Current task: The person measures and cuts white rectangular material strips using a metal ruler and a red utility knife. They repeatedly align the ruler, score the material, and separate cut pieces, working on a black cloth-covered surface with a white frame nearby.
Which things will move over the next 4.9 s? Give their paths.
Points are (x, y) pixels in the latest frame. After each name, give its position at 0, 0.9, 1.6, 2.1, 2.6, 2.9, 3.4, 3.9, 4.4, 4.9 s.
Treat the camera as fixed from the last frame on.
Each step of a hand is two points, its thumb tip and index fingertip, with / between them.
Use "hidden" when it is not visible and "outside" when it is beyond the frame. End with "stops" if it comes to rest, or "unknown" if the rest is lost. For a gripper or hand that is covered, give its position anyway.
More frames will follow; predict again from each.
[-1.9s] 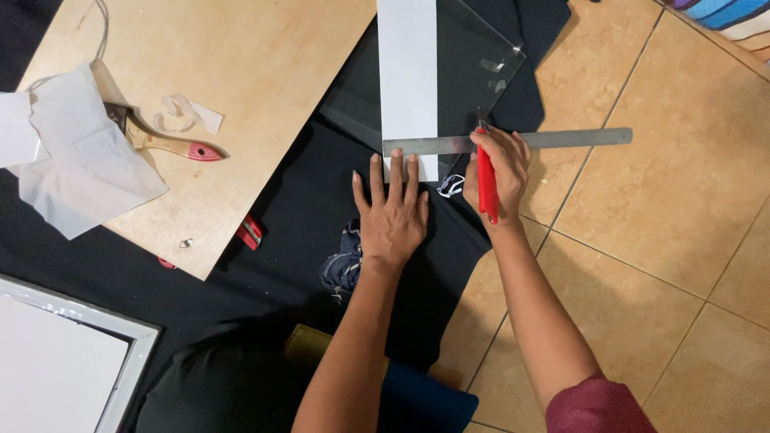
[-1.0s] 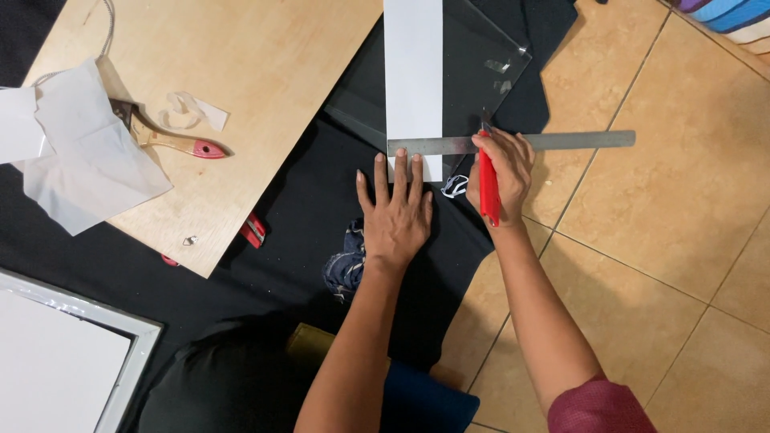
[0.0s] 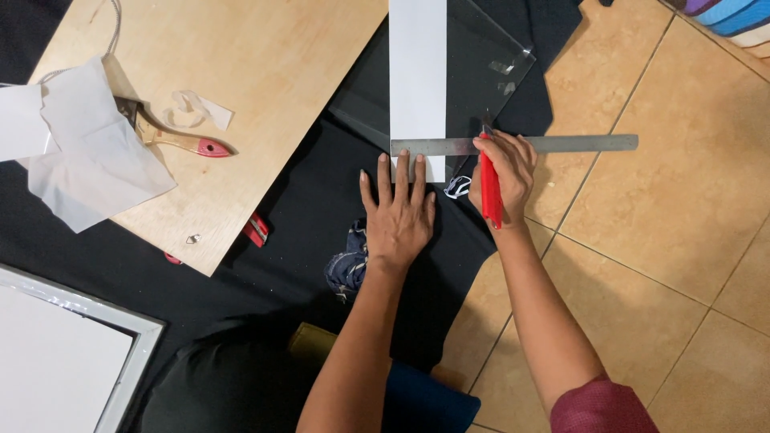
white paper strip: (417, 78) (413, 55) (271, 385) outside outside outside outside outside outside outside
metal ruler: (515, 144) (513, 149) hidden hidden (173, 369) outside outside outside outside outside
red utility knife: (490, 179) (531, 228) stops
left hand: (432, 191)/(421, 155) (405, 179)/(393, 182) unknown
right hand: (479, 157)/(473, 140) (521, 161)/(522, 139) (513, 145)/(505, 131) outside/(472, 29) (31, 327)/(63, 311) outside outside outside outside outside

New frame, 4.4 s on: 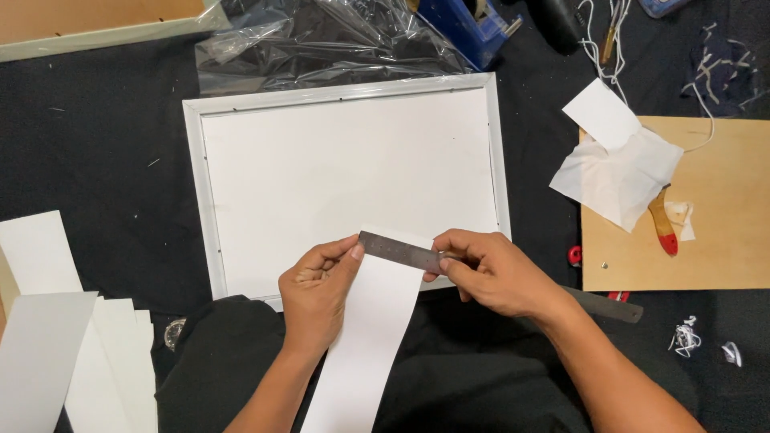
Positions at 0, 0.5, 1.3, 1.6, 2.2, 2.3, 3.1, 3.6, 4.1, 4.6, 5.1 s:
white paper strip: (367, 337) (375, 335) (376, 334) (380, 329) (390, 342) (388, 339) (410, 345) hidden outside outside outside
metal ruler: (500, 278) (509, 278) (513, 275) (546, 248) (545, 229) (545, 228) (575, 254) outside outside outside outside
clump of white paper shavings: (685, 337) (685, 337) (685, 337) (685, 337) (685, 337) (685, 337) (685, 337) (685, 337) (685, 337) (685, 337) (660, 321)
left hand: (357, 251)/(355, 239) (363, 250)/(360, 238) (369, 253)/(363, 233) (369, 289)/(371, 268) (369, 278)/(374, 268) (369, 272)/(372, 261) (355, 235)/(359, 225) outside outside outside (669, 334)/(664, 322)
right hand: (447, 264)/(423, 262) (447, 263)/(429, 264) (451, 257)/(431, 257) (491, 214)/(472, 210) (510, 189)/(493, 177) (511, 185)/(495, 178) (516, 206)/(512, 199) outside outside outside outside

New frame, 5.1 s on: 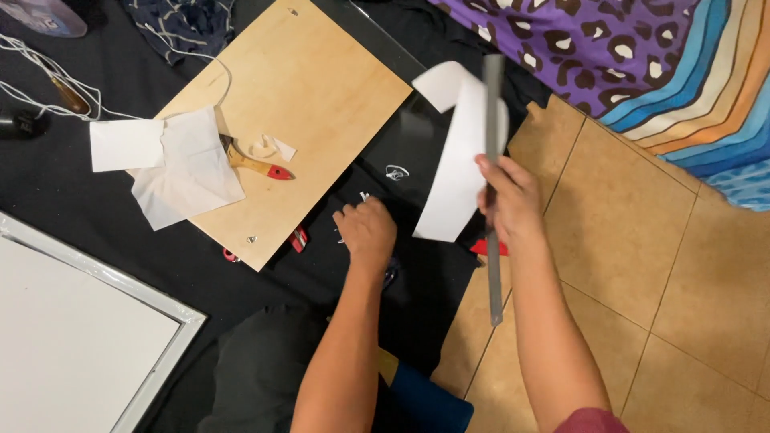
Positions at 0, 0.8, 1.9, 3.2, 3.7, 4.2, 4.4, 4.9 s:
white paper strip: (461, 150) (445, 149) (461, 133) (457, 143) stops
metal ruler: (493, 192) (475, 242) (506, 222) stops
clump of white paper shavings: (351, 223) (356, 238) stops
left hand: (379, 216)/(374, 208) (430, 223)/(427, 214) (445, 247)/(430, 206) (457, 236)/(445, 199) stops
right hand: (484, 164)/(483, 160) (446, 225)/(458, 222) (461, 210)/(465, 190) (469, 210)/(467, 198) stops

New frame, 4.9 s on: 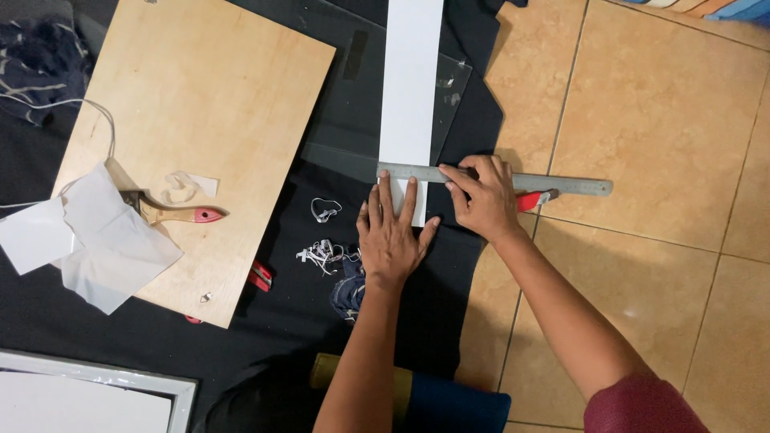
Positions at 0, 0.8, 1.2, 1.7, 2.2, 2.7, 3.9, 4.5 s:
metal ruler: (494, 179) (497, 180) (494, 180) (489, 180) (490, 180) (491, 177) (492, 178) (505, 197)
red utility knife: (526, 201) (526, 201) (500, 214) (542, 234) (486, 153) (466, 160) (466, 160) (537, 222)
left hand: (438, 217)/(412, 177) (439, 217)/(413, 176) (439, 219)/(413, 178) (438, 217)/(411, 176) (437, 216)/(412, 176) (438, 216)/(413, 175) (439, 218)/(413, 177) (434, 224)/(398, 184)
right hand: (449, 181)/(440, 167) (451, 180)/(442, 167) (493, 202)/(492, 183) (539, 236)/(534, 219) (433, 152)/(437, 140) (416, 159)/(419, 149) (422, 156)/(421, 147) (529, 213)/(536, 196)

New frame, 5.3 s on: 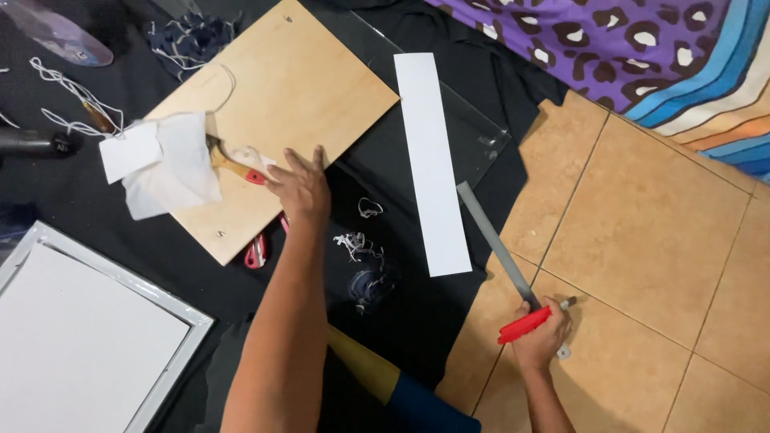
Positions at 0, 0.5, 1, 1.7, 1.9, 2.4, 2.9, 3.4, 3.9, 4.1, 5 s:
white paper strip: (432, 162) (432, 162) (394, 132) (390, 119) (404, 125) (407, 128) (407, 134) (395, 130) (408, 132) stops
metal ruler: (511, 268) (520, 269) (520, 261) (522, 264) (523, 264) (523, 266) (521, 255) (417, 189) (383, 184) (384, 180) (489, 231)
red utility knife: (533, 320) (532, 319) (529, 315) (529, 315) (529, 315) (528, 317) (529, 308) (450, 259) (477, 251) (467, 247) (499, 275)
left hand: (310, 176)/(320, 147) (354, 176)/(336, 158) (418, 199)/(404, 165) (412, 184)/(394, 148) (408, 189)/(399, 153) (411, 191)/(400, 155) (425, 212)/(411, 170) (423, 185)/(423, 197) (397, 173)/(364, 154) (390, 163)/(365, 150) (433, 209)/(406, 213)
right hand: (524, 306)/(547, 299) (518, 307)/(548, 298) (523, 301)/(539, 295) (521, 305)/(542, 297) (520, 307)/(541, 295) (518, 305)/(541, 295) (513, 282)/(536, 285) (438, 236)/(443, 228) (457, 232)/(482, 219) (445, 230)/(471, 214) (474, 261)/(489, 246)

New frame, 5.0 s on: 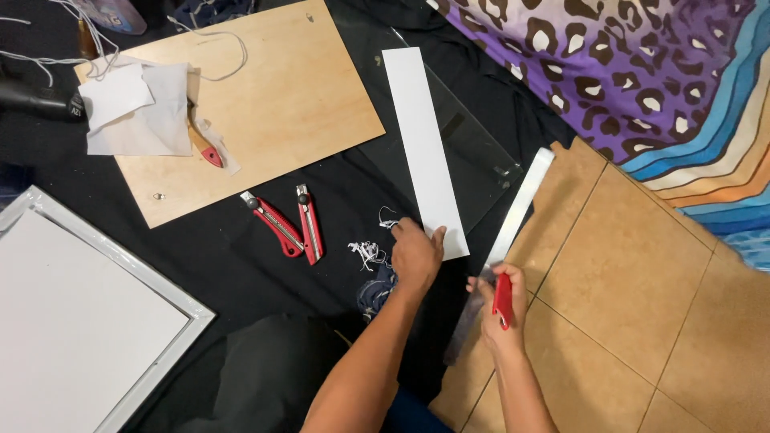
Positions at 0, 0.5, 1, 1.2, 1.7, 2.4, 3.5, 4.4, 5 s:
white paper strip: (425, 153) (421, 168) (362, 329) (330, 416) outside (266, 412) (268, 401) stops
metal ruler: (498, 255) (504, 275) (469, 298) (457, 311) outside outside stops
red utility knife: (504, 297) (504, 315) (496, 338) (466, 363) outside outside outside stops
left hand: (445, 228)/(418, 229) (432, 257)/(419, 251) unknown
right hand: (481, 282)/(497, 270) (485, 288)/(503, 295) (441, 315)/(443, 315) (422, 329)/(426, 326) outside/(439, 432) outside outside stops

